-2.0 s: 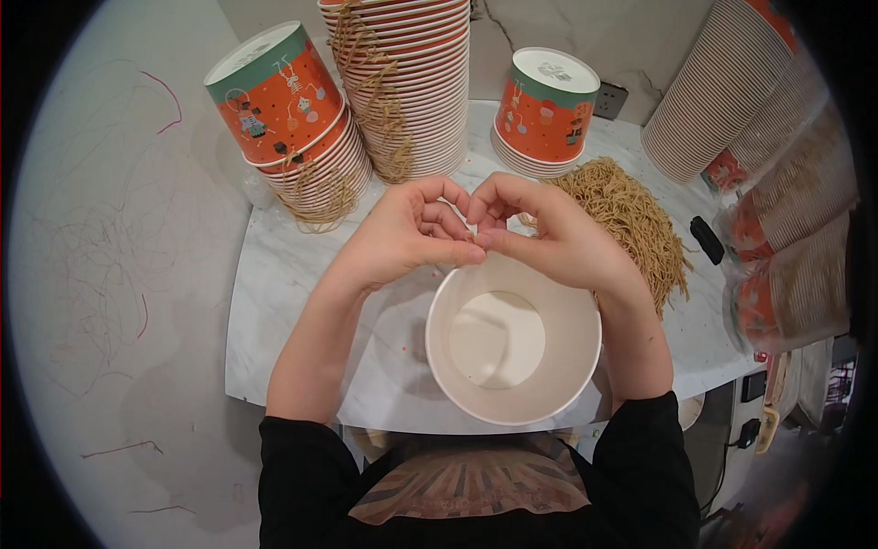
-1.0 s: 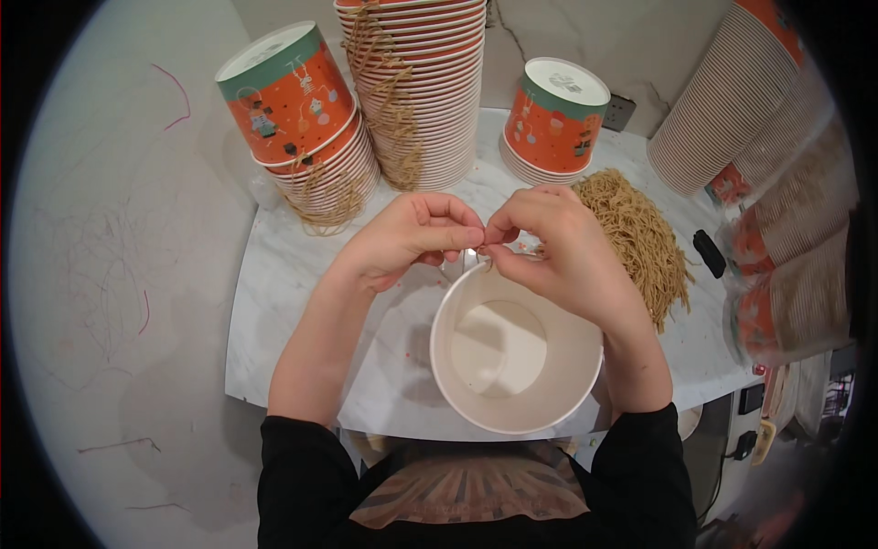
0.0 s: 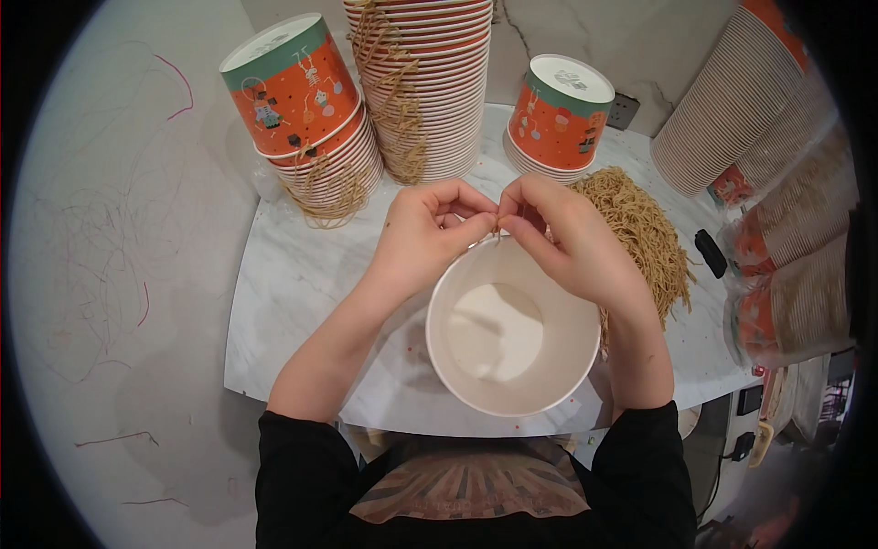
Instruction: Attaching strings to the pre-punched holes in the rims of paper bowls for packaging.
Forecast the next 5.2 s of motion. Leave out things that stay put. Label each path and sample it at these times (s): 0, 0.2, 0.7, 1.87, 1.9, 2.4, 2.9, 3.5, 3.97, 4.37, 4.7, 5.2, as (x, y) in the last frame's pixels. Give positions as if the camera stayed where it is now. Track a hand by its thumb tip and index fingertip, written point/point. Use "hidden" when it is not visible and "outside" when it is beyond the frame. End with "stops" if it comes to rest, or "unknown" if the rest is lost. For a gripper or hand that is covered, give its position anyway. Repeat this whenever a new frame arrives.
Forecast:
tan twine string: (494, 226) (497, 218) (489, 227) (495, 216) (495, 215) (492, 212) (490, 215) (491, 221) (464, 236) (448, 240) stops
left hand: (489, 220)/(491, 217) (495, 212)/(495, 207) (486, 214)/(486, 204) (491, 205)/(491, 196) (491, 205)/(491, 196) (490, 201)/(485, 193) (471, 216)/(478, 215) (489, 220)/(483, 218) (484, 209)/(483, 215) (482, 212)/(479, 212) (472, 210)/(469, 209) (466, 216)/(459, 215)
right hand: (511, 228)/(516, 218) (514, 215)/(519, 210) (506, 228)/(507, 219) (511, 210)/(512, 203) (511, 210)/(512, 204) (502, 216)/(510, 207) (501, 214)/(503, 215) (502, 220)/(504, 220) (500, 215)/(503, 217) (492, 231)/(502, 218) (501, 235)/(508, 226) (507, 242)/(509, 232)

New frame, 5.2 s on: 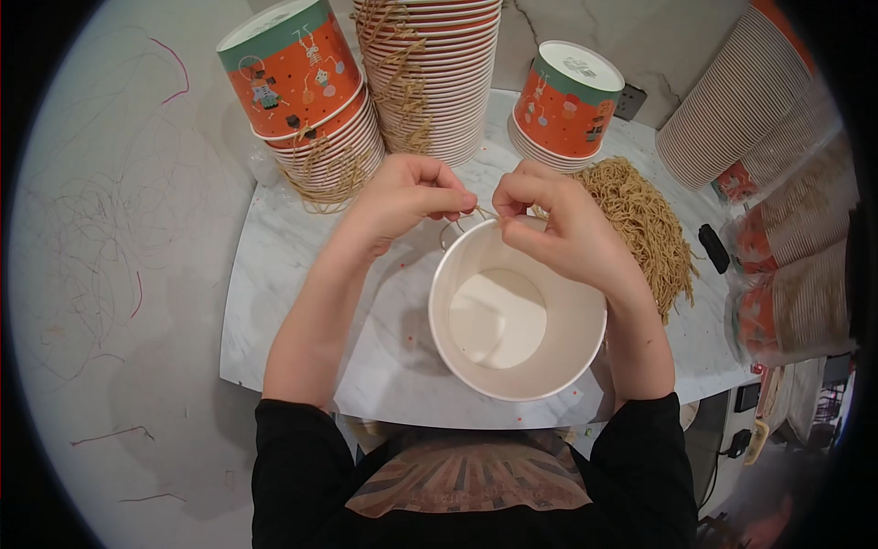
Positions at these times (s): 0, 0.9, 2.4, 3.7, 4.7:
orange paper bowl with white interior: (517, 309) (522, 339) (498, 338) (498, 338) (489, 253)
tan twine string: (451, 225) (455, 225) (498, 190) (537, 219) (553, 239)
left hand: (471, 202)/(464, 201) (478, 199)/(479, 181) (452, 218)/(454, 208) (516, 226)/(511, 218) (473, 273)/(511, 220)
right hand: (514, 230)/(516, 220) (484, 216)/(493, 225) (656, 115)/(648, 114) (555, 225)/(554, 225) (575, 228)/(575, 213)

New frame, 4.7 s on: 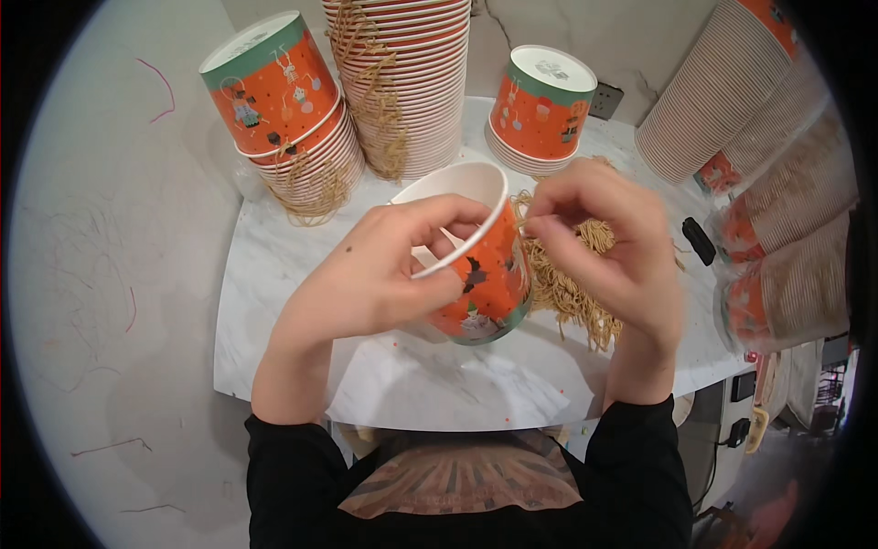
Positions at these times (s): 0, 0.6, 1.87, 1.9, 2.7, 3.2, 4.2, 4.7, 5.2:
orange paper bowl with white interior: (466, 257) (465, 255) (474, 261) (474, 261) (470, 262) (467, 265) (490, 306) (513, 343) (512, 347)
tan twine string: (523, 239) (481, 235) (495, 194) (493, 194) (491, 204) (476, 229) (503, 240) (488, 252) (476, 229)
left hand: (447, 276)/(484, 223) (431, 220)/(452, 181) (460, 232)/(445, 223) (464, 236)/(446, 226) (462, 200)/(459, 181) (465, 229)/(460, 205) (475, 257)/(478, 234) (476, 248)/(477, 251) (464, 205)/(468, 221)
right hand: (544, 227)/(543, 211) (512, 241)/(505, 230) (509, 201)/(516, 184) (509, 200)/(517, 184) (506, 214)/(509, 200) (496, 237)/(498, 222) (513, 242)/(512, 221) (510, 258)/(502, 244) (507, 262)/(505, 255)

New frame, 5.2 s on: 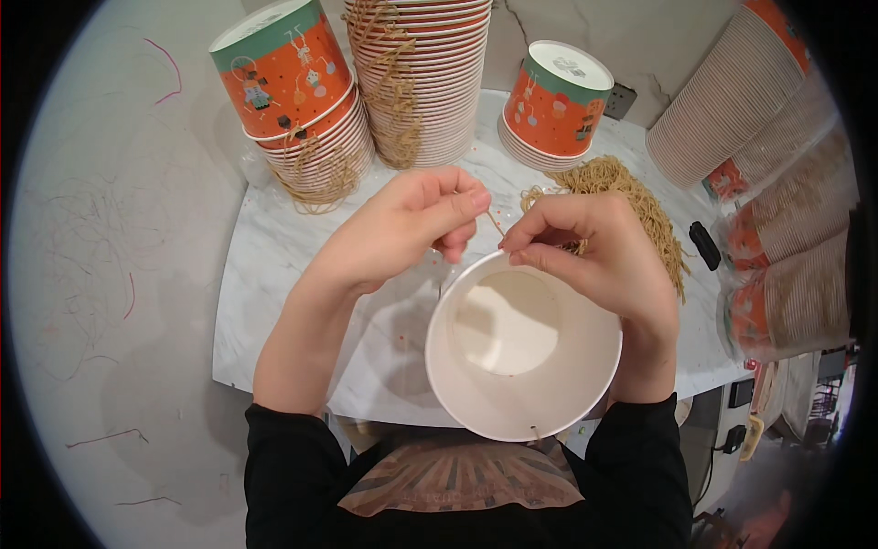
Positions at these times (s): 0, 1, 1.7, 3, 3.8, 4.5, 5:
orange paper bowl with white interior: (523, 343) (524, 330) (515, 324) (498, 324) (477, 306) (473, 311) (493, 296)
tan twine string: (494, 222) (451, 241) (483, 222) (422, 268) hidden hidden (415, 261)
left hand: (484, 198)/(485, 215) (473, 241)/(469, 228) (477, 228)/(474, 218) (471, 223)/(469, 230) (457, 205)/(458, 209) (455, 225)/(453, 228) (456, 219)/(455, 221)
right hand: (524, 258)/(522, 251) (516, 225)/(511, 216) (506, 218)/(505, 185) (494, 408)/(480, 355) (494, 397)/(475, 376) (508, 378)/(490, 354) (512, 374)/(509, 362)

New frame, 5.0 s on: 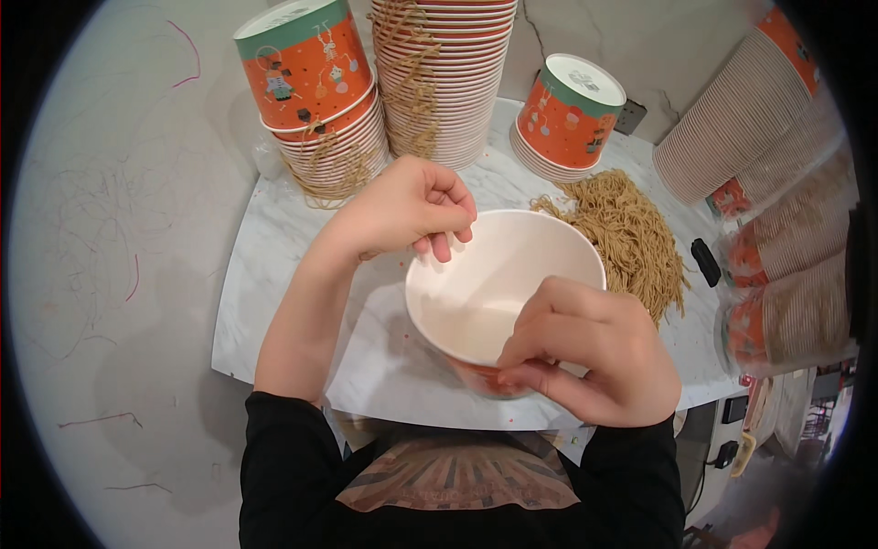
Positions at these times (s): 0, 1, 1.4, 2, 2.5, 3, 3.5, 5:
orange paper bowl with white interior: (502, 299) (521, 239) (510, 252) (509, 331) (514, 326) (519, 326) (515, 333) (523, 335)
tan twine string: (425, 261) (446, 247) (452, 244) (510, 330) (520, 335) (514, 342) stops
left hand: (468, 222)/(466, 224) (484, 177)/(486, 178) (485, 169)/(488, 173) (475, 236)/(475, 234) (477, 235)/(483, 229) (486, 232)/(488, 233) (485, 230)/(488, 233) (491, 249)/(488, 252)
right hand: (519, 375)/(518, 363) (491, 316)/(461, 267) (455, 376)/(430, 330) (593, 435)/(606, 388) unknown

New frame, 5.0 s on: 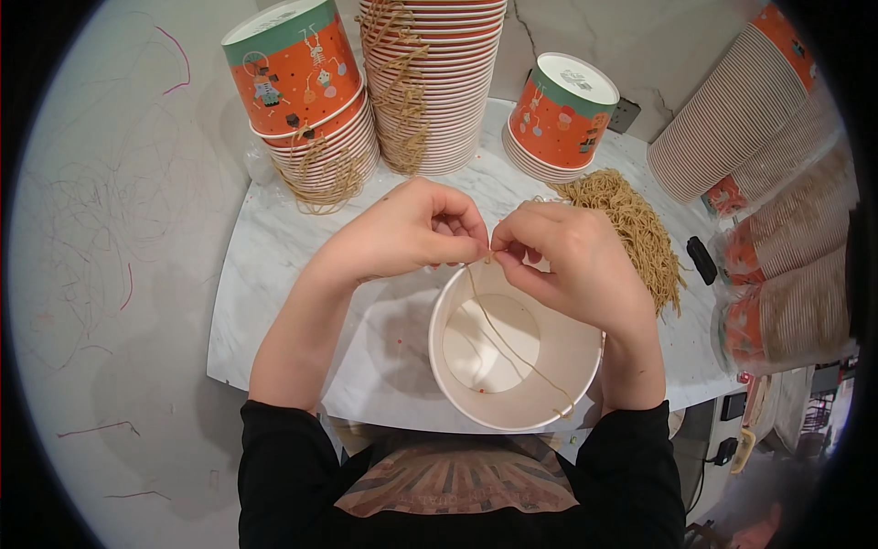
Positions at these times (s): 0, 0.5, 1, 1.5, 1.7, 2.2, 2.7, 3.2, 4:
orange paper bowl with white interior: (516, 340) (519, 335) (521, 328) (533, 314) (539, 307) (536, 304) (532, 305) (525, 309) (516, 303)
tan twine string: (512, 350) (512, 344) (518, 335) (530, 319) (527, 323) (530, 317) (526, 315) (514, 321) (507, 318)
left hand: (482, 254)/(478, 256) (480, 244)/(486, 237) (491, 225)/(492, 225) (500, 224)/(499, 213) (508, 212)/(505, 205) (506, 215)/(503, 206) (504, 213)/(493, 205) (484, 218)/(487, 215) (502, 207)/(505, 214)
right hand: (510, 260)/(515, 249) (512, 250)/(519, 236) (514, 242)/(521, 230) (525, 226)/(528, 214) (529, 209)/(532, 201) (527, 210)/(531, 198) (514, 217)/(522, 204) (513, 217)/(515, 217) (517, 210)/(520, 214)

